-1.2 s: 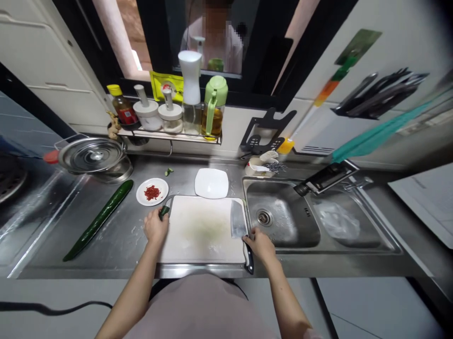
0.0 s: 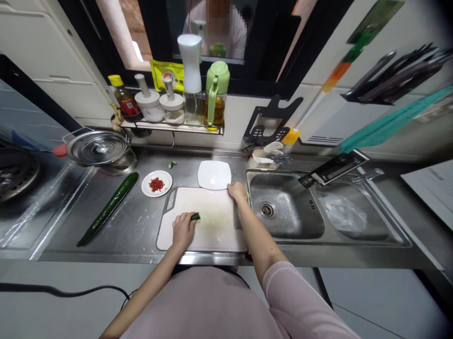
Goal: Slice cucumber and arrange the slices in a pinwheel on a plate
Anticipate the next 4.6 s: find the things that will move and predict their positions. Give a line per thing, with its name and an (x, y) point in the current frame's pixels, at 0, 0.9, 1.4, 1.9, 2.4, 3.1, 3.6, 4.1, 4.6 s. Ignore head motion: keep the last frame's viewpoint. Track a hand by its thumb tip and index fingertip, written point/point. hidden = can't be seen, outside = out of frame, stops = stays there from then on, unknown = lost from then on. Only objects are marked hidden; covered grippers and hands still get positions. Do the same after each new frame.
black-handled cleaver: (239, 222) (242, 221) (227, 219) (206, 224) (205, 223) (205, 222) (203, 219) stops
right hand: (230, 184)/(232, 187) (241, 226)/(248, 223) (232, 226)/(231, 225) (215, 235)/(212, 234) (217, 237)/(212, 236) (215, 236)/(212, 237) (213, 234)/(209, 234) (212, 233)/(208, 233) (211, 231)/(207, 230)

